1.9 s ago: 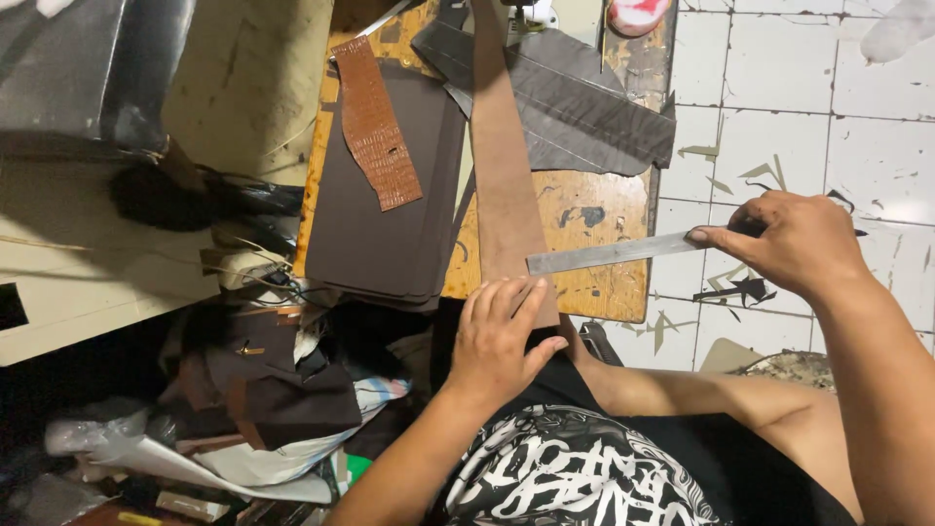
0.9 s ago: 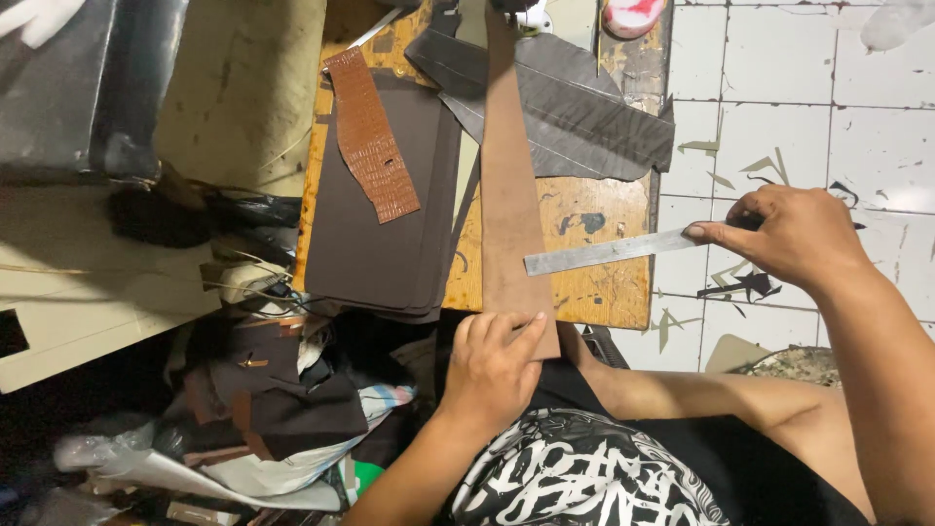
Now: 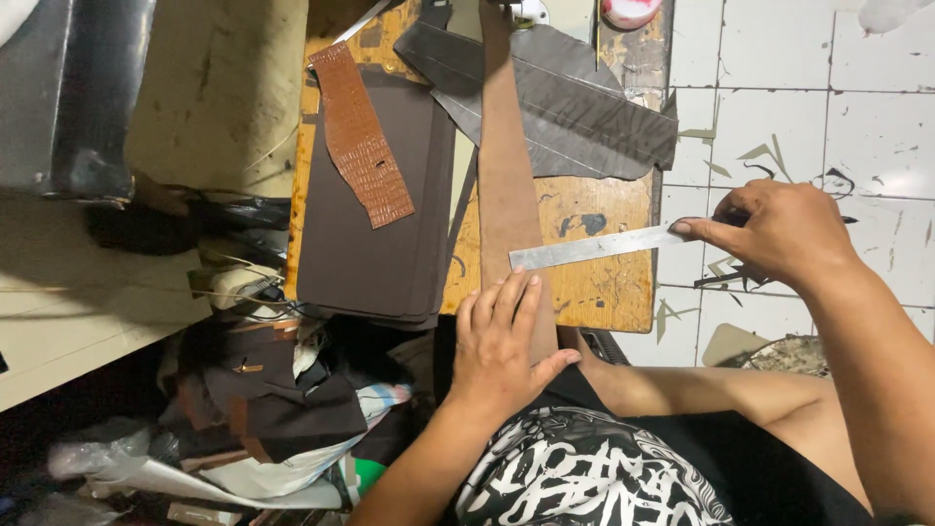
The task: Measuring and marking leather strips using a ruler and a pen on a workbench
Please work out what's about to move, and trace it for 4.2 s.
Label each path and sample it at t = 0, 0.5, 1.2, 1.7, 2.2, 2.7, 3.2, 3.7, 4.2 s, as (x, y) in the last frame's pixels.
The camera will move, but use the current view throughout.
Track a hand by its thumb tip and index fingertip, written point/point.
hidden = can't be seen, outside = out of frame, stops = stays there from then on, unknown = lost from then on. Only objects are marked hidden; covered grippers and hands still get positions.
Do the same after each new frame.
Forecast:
dark pen: hidden hidden hidden hidden (633, 218) (581, 253) (575, 245) (571, 243) (620, 210)
left hand: (581, 353)/(535, 278) (579, 355)/(537, 280) (580, 358)/(539, 279) (582, 356)/(538, 277) (583, 349)/(537, 270) (573, 353)/(537, 292) (574, 351)/(533, 300) (571, 351)/(533, 296) (577, 356)/(531, 268)
right hand: (679, 229)/(734, 233) (675, 228)/(729, 242) (680, 228)/(730, 245) (745, 177)/(771, 171) (648, 215)/(638, 209) (534, 258)/(532, 242) (523, 251)/(530, 242) (525, 250)/(527, 241) (614, 205)/(595, 191)

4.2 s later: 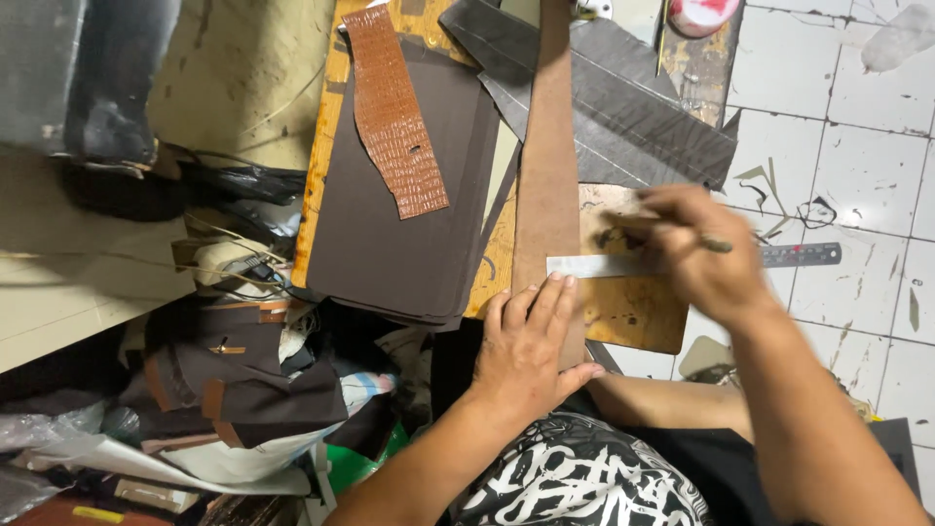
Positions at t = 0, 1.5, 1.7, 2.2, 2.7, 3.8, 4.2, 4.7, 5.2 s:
steel ruler: (694, 260) (689, 226) (680, 226) (678, 227) (676, 226) (691, 227) stops
dark pen: (672, 231) (755, 217) (746, 217) (746, 215) (747, 214) (860, 198) (608, 231) (594, 221) (598, 219)
long tapered tan leather strip: (549, 183) (557, 215) (554, 214) (553, 202) stops
left hand: (604, 374)/(570, 281) (606, 361)/(578, 284) (587, 319)/(572, 265) (583, 316)/(572, 258) (586, 317)/(572, 260) (581, 319)/(571, 258) (584, 321)/(566, 272) (584, 320)/(562, 283) (581, 323)/(563, 281)
right hand: (667, 226)/(646, 207) (715, 220)/(759, 233) (708, 222)/(749, 234) (708, 221)/(754, 236) (707, 220)/(748, 231) (822, 158)/(772, 173) (551, 238)/(548, 220) (541, 231)/(545, 220) (545, 231)/(546, 228)

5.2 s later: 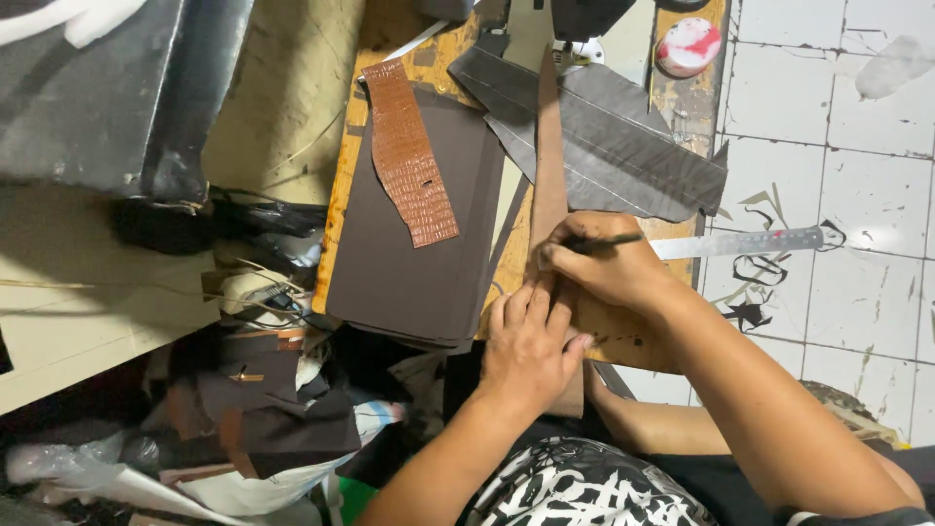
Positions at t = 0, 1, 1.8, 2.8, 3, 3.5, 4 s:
steel ruler: (682, 248) (822, 390) (607, 381) (647, 243) (597, 267) (589, 274) (605, 277)
dark pen: (596, 243) (777, 380) (671, 426) (717, 372) (643, 379) (628, 386) (678, 420)
long tapered tan leather strip: (549, 221) (555, 252) (569, 289) (592, 237) (600, 229) stops
left hand: (585, 342)/(566, 302) (565, 279)/(530, 211) (556, 233)/(554, 219) (551, 256)/(545, 213) (567, 254)/(553, 207) (589, 263)/(556, 211) (600, 271)/(560, 208)
right hand: (547, 254)/(548, 252) (734, 368)/(748, 393) (651, 432)/(654, 440) (686, 362)/(700, 328) (638, 360)/(653, 325) (612, 375)/(637, 325) (673, 390)/(679, 363)

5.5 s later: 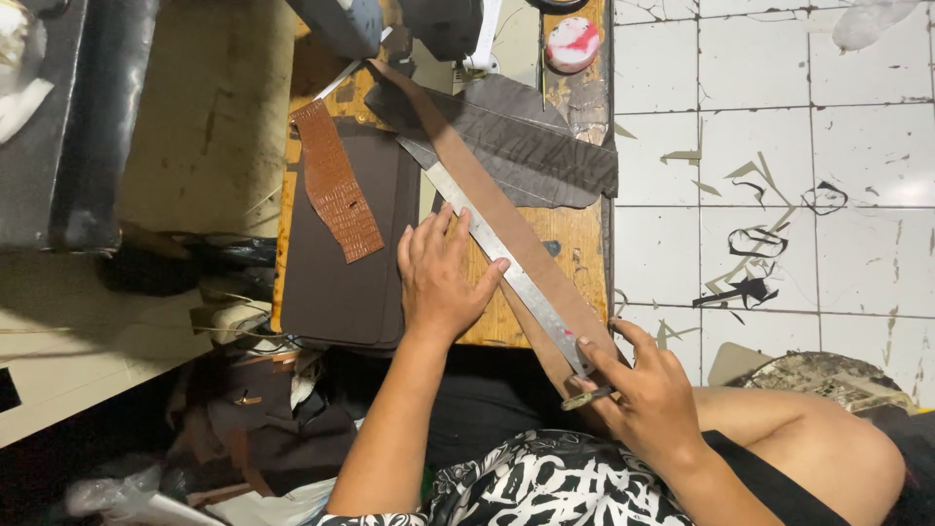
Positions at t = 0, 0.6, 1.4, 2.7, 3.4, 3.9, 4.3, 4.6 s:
dark pen: (593, 396) (593, 397) (594, 400) (572, 395) stops
right hand: (581, 382)/(584, 345) (580, 382)/(585, 346) (578, 382)/(586, 345) (575, 362)/(581, 342) stops

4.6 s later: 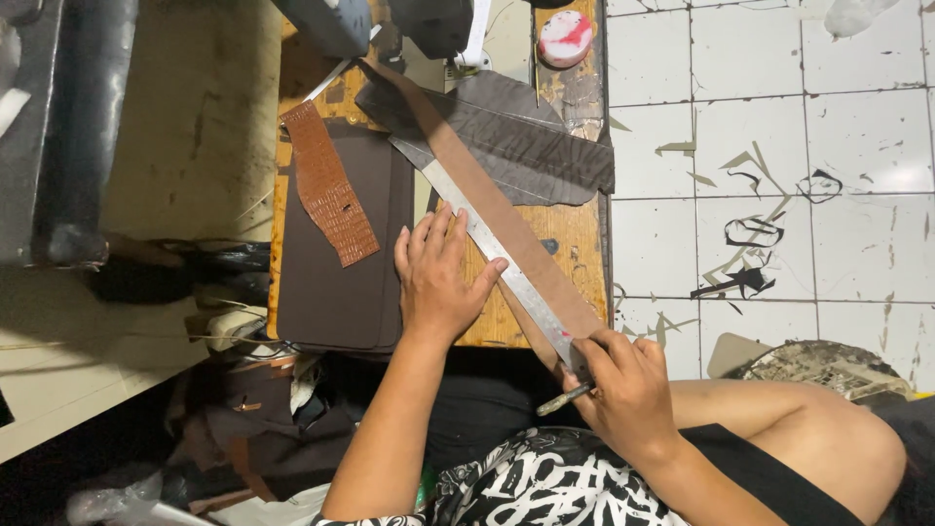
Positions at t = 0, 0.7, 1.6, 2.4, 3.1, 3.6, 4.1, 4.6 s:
steel ruler: (507, 267) (507, 268) (506, 269) (500, 265) (502, 262) (504, 264) (503, 264) (540, 263)
dark pen: (571, 394) (572, 394) (575, 398) (492, 160) (526, 239) (584, 295) (629, 321) (634, 328)
left hand: (504, 263)/(464, 214) (502, 261)/(464, 214) (515, 282)/(462, 212) (516, 288)/(462, 215) (513, 288)/(462, 213) (521, 284)/(470, 220) (517, 284)/(472, 227) (532, 318)/(480, 248)
right hand: (570, 366)/(577, 342) (571, 364)/(577, 341) (565, 373)/(577, 338) (462, 163)/(468, 153) (495, 236)/(498, 230) (550, 292)/(555, 292) (607, 314)/(601, 303) (631, 347)/(623, 332)

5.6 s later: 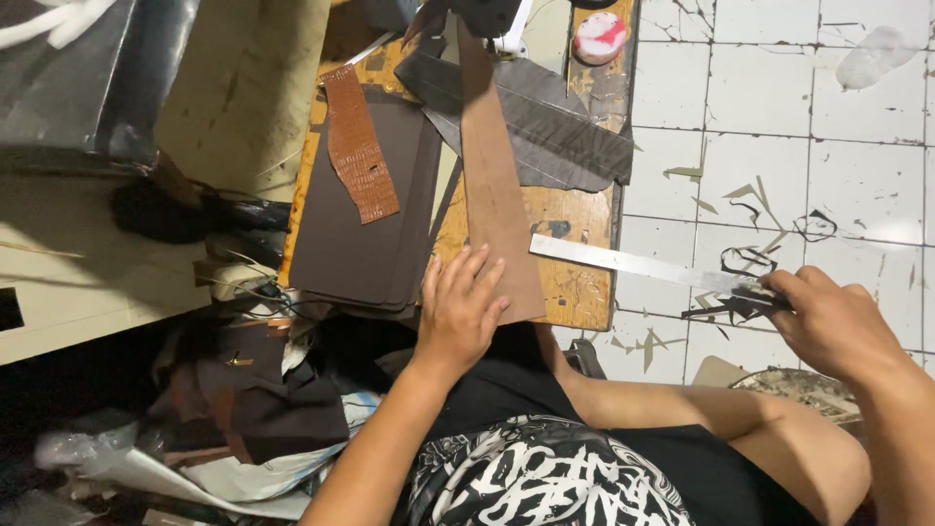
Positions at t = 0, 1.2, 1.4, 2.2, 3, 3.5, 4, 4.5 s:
steel ruler: (657, 269) (646, 269) (646, 269) (637, 251) (620, 253) (619, 253) (644, 264) (616, 211)
dark pen: (763, 298) (741, 252) (741, 252) hidden (563, 267) (561, 264) (694, 255) (672, 322)
left hand: (504, 298)/(501, 265) (555, 347)/(523, 287) (556, 347)/(523, 286) (559, 344)/(522, 284) (553, 347)/(514, 308) (551, 348)/(514, 315) (504, 317)/(518, 285) (554, 340)/(555, 321)
right hand: (785, 313)/(768, 288) (744, 260)/(729, 237) (743, 261)/(726, 238) unknown

